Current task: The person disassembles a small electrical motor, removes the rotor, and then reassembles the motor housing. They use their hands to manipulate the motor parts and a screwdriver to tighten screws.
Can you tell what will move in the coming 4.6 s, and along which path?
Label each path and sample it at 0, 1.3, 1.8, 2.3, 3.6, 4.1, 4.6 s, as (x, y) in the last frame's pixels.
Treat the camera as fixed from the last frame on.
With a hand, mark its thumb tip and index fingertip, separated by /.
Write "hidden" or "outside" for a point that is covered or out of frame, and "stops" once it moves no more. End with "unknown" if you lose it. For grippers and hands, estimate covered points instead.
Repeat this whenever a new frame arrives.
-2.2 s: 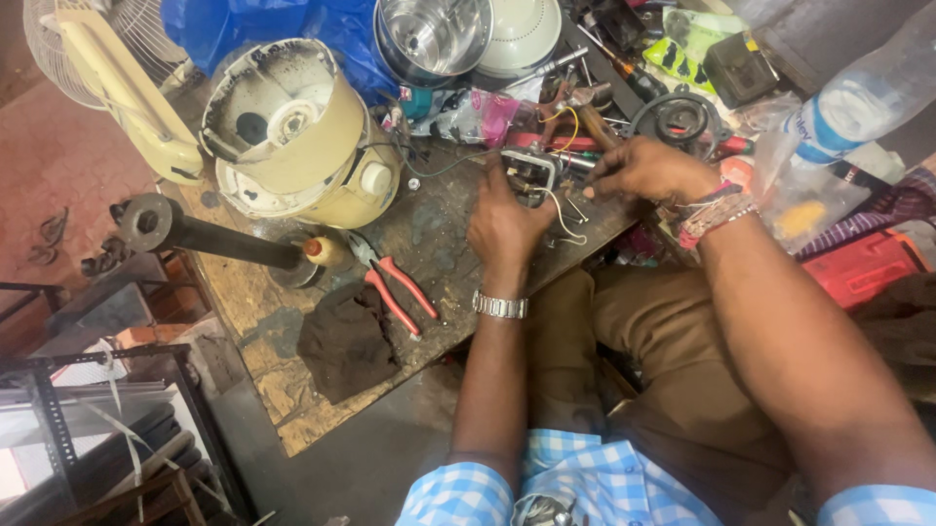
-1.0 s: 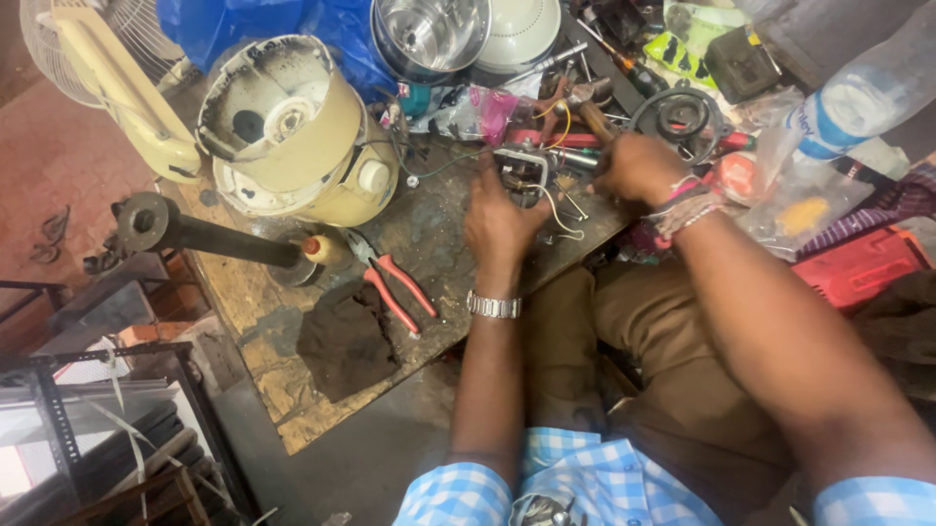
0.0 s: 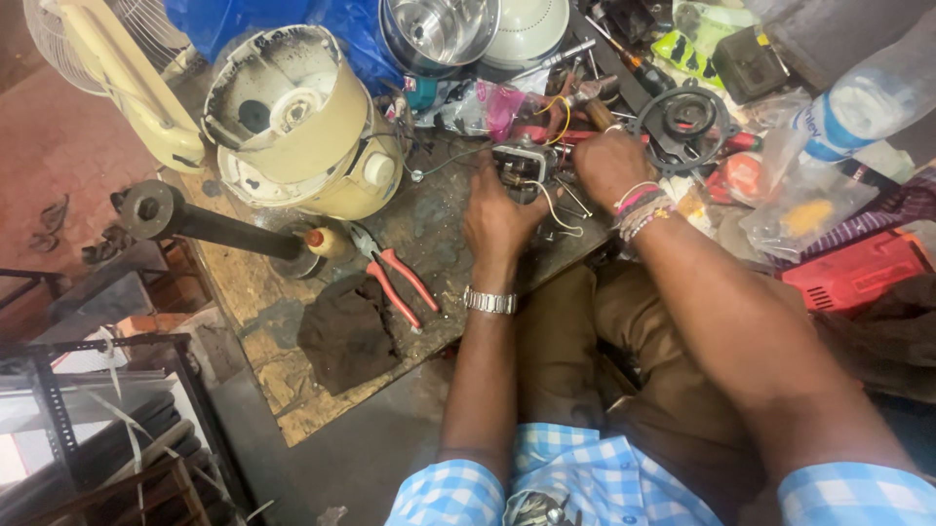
right hand: (589, 158)/(592, 160) (563, 168)/(566, 157) (565, 162)/(569, 157) (558, 176)/(566, 168) (561, 182)/(571, 171) (556, 177)/(564, 164) (591, 220)/(618, 154)

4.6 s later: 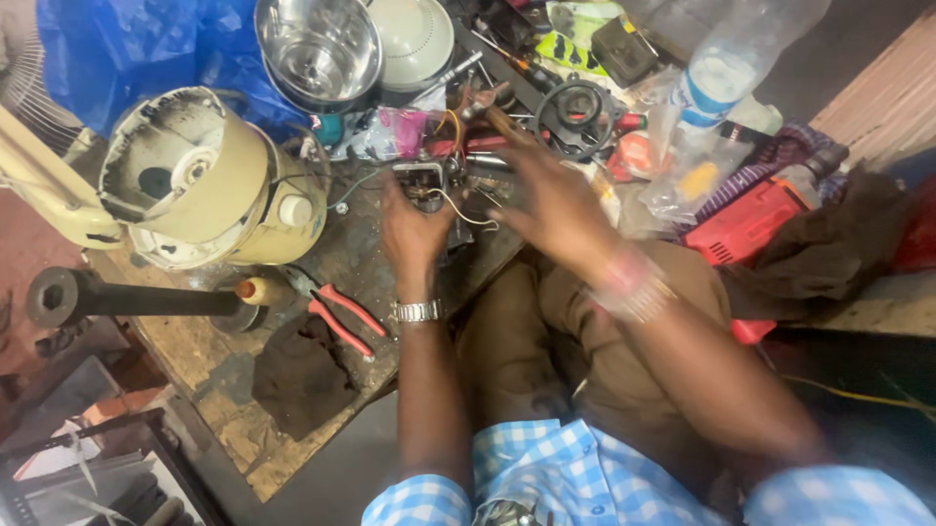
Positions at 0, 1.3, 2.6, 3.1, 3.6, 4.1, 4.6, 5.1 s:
left hand: (465, 196)/(380, 172) (436, 180)/(361, 155) (428, 279)/(396, 259) (424, 284)/(388, 267) (419, 287)/(386, 273) (415, 282)/(383, 268) (418, 287)/(382, 269) (379, 236)/(336, 232)
right hand: (496, 215)/(505, 148) (715, 436)/(702, 407) (531, 325)/(525, 315) (472, 283)/(471, 275) (473, 281)/(475, 278) (568, 324)/(565, 320) (546, 356)/(526, 327) (464, 249)/(480, 196)

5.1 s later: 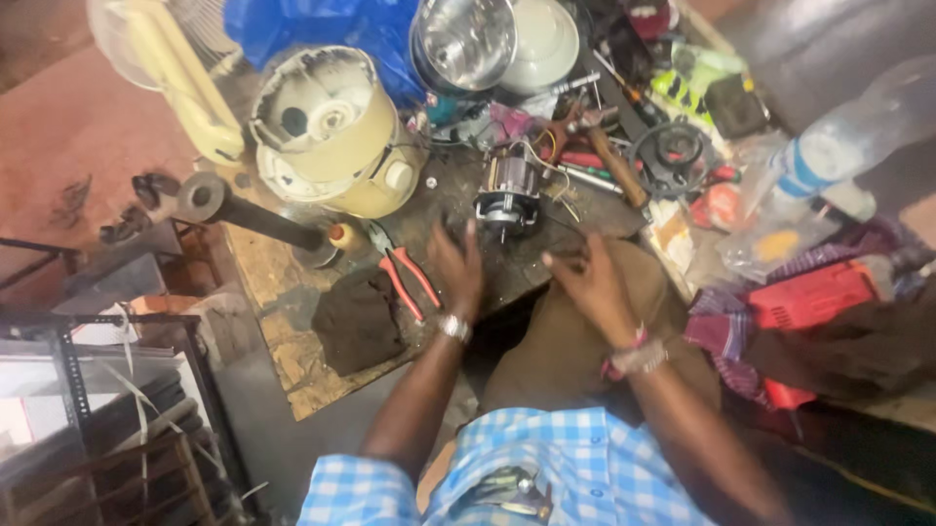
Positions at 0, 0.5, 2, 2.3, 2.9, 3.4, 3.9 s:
left hand: (471, 222)/(436, 208) (527, 175)/(480, 135) (534, 203)/(495, 143) (537, 207)/(498, 143) (536, 206)/(496, 149) (537, 205)/(479, 149) (529, 200)/(493, 152)
right hand: (542, 255)/(569, 217) (516, 231)/(559, 184) (542, 200)/(543, 180) (543, 194)/(544, 181) (543, 193)/(544, 181) (522, 196)/(546, 175) (523, 197)/(544, 185)

